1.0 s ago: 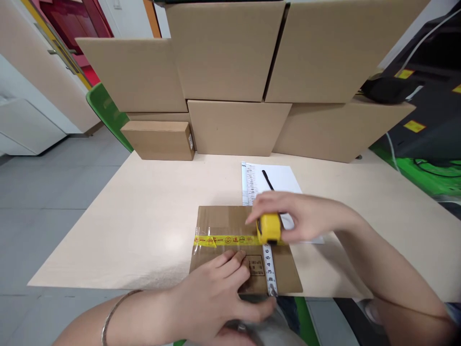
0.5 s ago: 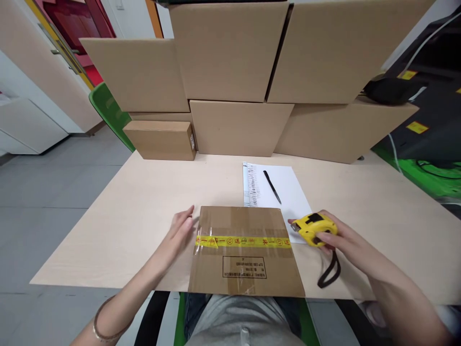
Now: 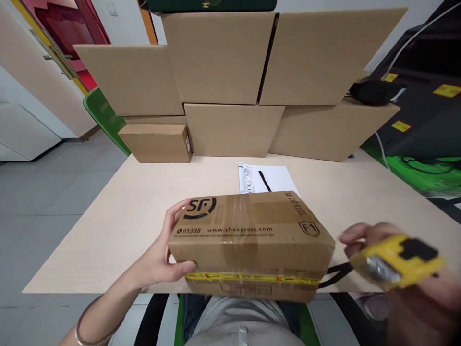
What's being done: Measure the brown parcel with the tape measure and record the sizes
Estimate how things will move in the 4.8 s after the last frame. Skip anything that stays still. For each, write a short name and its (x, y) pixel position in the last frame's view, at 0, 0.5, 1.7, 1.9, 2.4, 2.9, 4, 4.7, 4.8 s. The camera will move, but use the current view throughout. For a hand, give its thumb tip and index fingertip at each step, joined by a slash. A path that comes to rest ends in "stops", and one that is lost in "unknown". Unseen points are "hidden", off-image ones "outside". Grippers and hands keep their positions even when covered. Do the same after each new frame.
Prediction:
brown parcel with yellow tape: (249, 245) (250, 244) (251, 238) (251, 243) (246, 244) (241, 245) (241, 251) stops
yellow tape measure: (270, 221) (217, 215) (284, 218) (220, 224) (285, 203) (258, 241) (258, 246) stops
black pen: (264, 181) (264, 181) (264, 181) (264, 181) (264, 181) (264, 181) (281, 187) (278, 189) (277, 188)
left hand: (197, 260)/(190, 202) (207, 272)/(182, 210) (205, 273)/(201, 225) (206, 274)/(182, 210) unknown

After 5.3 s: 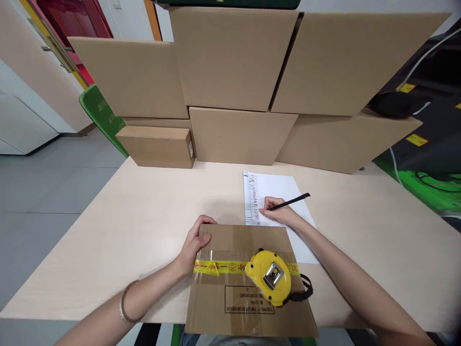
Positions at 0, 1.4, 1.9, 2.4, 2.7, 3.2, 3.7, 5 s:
brown parcel with yellow tape: (248, 275) (243, 279) (243, 282) (245, 279) (245, 278) (249, 276) (248, 288) (248, 270)
yellow tape measure: (269, 275) (271, 277) (216, 259) (253, 254) (330, 258) (278, 248) (246, 242) (265, 203)
black pen: (287, 203) (274, 201) stops
left hand: (210, 235)/(212, 226) (189, 233)/(213, 235) (184, 235)/(213, 231) (202, 254)/(214, 236) (202, 251)/(214, 234) (200, 249)/(213, 232) (182, 244)/(212, 232) outside/(295, 338)
right hand: (257, 209)/(255, 206) (252, 295)/(260, 260) (203, 283)/(198, 252) (247, 272)/(238, 253) (314, 272)/(306, 254) (270, 271)/(268, 246) (253, 265)/(234, 242) (272, 208)/(255, 202)

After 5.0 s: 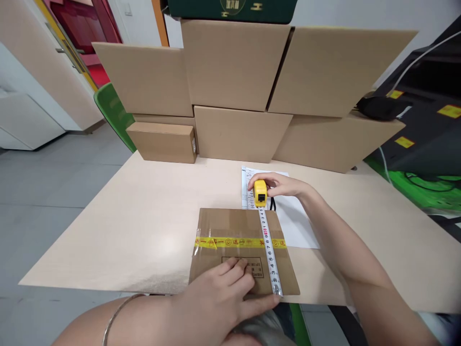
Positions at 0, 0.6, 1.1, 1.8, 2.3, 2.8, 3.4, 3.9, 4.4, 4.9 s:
brown parcel with yellow tape: (243, 248) (239, 248) (240, 253) (252, 249) (252, 241) (250, 241) (250, 245) (239, 250) stops
yellow tape measure: (260, 192) (287, 289) (310, 246) (217, 218) (285, 220) (326, 222) (221, 225) (272, 222) (255, 232) (255, 232)
black pen: (268, 190) (268, 190) (268, 190) (268, 190) (268, 190) (268, 190) (268, 190) (268, 190) (270, 187) (276, 180)
left hand: outside/(280, 297) outside/(266, 284) (198, 222)/(210, 209) (201, 280)/(178, 211) (202, 280)/(203, 231) (203, 281)/(204, 231) (202, 284)/(182, 211) (198, 215)/(209, 208) (204, 214)/(209, 211) (209, 213)/(212, 211)
right hand: (266, 195)/(251, 190) (303, 297)/(276, 281) (310, 247)/(296, 234) (213, 235)/(212, 211) (281, 235)/(274, 221) (322, 229)/(314, 221) (223, 238)/(224, 226) (266, 218)/(267, 204) (270, 193)/(270, 202) (262, 193)/(266, 197)

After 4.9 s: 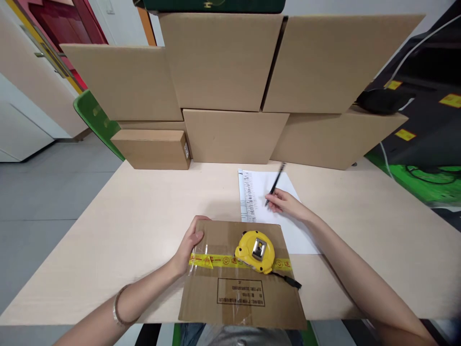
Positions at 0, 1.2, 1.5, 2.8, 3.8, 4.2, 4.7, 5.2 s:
brown parcel with yellow tape: (241, 269) (240, 269) (241, 269) (240, 274) (239, 273) (241, 273) (239, 279) (241, 269)
yellow tape measure: (256, 251) (256, 251) (256, 251) (250, 249) (315, 252) (287, 251) (238, 247) (284, 298)
black pen: (275, 185) (281, 200) (282, 200) (261, 208) stops
left hand: (204, 230)/(209, 226) (203, 230)/(209, 227) (204, 229)/(210, 226) (182, 225)/(212, 226) (198, 246)/(205, 232) (197, 245)/(205, 232) (192, 238)/(207, 221) outside/(271, 327)
right hand: (262, 199)/(266, 203) (253, 207)/(260, 210) (253, 206)/(260, 210) (242, 260)/(247, 228) (313, 263)/(301, 241) (281, 264)/(268, 238) (250, 260)/(223, 242) (293, 310)/(270, 305)

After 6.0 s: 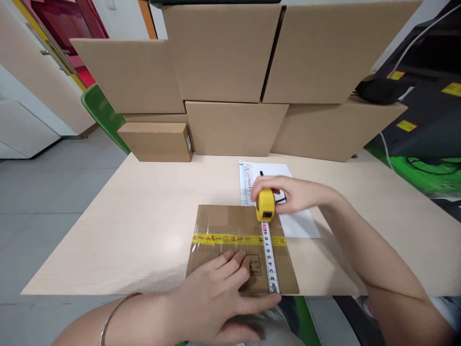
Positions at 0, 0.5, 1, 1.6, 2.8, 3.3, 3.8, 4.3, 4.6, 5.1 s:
brown parcel with yellow tape: (241, 246) (241, 247) (249, 228) (250, 236) (239, 236) (244, 238) (244, 240) (243, 249) stops
yellow tape measure: (266, 204) (320, 240) (420, 230) (213, 217) (210, 200) (259, 236) (256, 231) stops
black pen: (261, 174) (261, 174) (261, 174) (261, 174) (261, 174) (261, 174) (265, 184) (277, 181) (278, 182) (279, 188)
left hand: outside/(276, 294) (192, 222)/(197, 207) (202, 259)/(194, 211) (205, 269)/(194, 218) (196, 242)/(188, 201) (206, 210)/(209, 211) (211, 214)/(210, 206) (211, 218)/(209, 210) stops
right hand: (273, 211)/(253, 206) (313, 252)/(302, 237) (394, 237)/(375, 205) (218, 229)/(202, 211) (218, 209)/(209, 180) (259, 233)/(260, 219) (266, 185)/(271, 193) (259, 189)/(258, 190) (253, 194)/(260, 195) (253, 195)/(254, 196)

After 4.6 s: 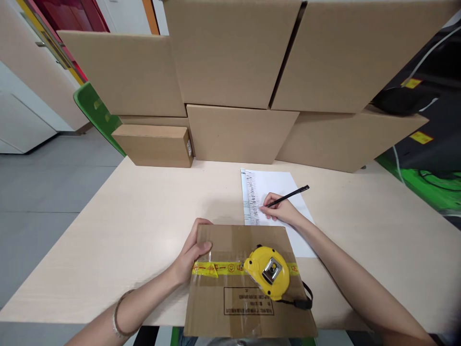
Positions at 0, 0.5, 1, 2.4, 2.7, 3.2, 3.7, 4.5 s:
yellow tape measure: (268, 271) (268, 271) (268, 271) (268, 271) (261, 282) (202, 248) (315, 244) (273, 237)
black pen: (286, 196) (285, 201) (285, 200) (266, 199) stops
left hand: (211, 242)/(209, 229) (211, 242)/(209, 230) (211, 241)/(209, 229) (209, 240)/(215, 238) (189, 229)/(212, 237) (194, 235)/(209, 234) (201, 241)/(209, 237) (200, 239)/(210, 238)
right hand: (258, 208)/(265, 208) (257, 207)/(257, 208) (257, 208)/(256, 208) (281, 218)/(279, 218) (251, 285)/(257, 252) (208, 256)/(193, 240) (311, 251)/(303, 232) (271, 245)/(257, 228)

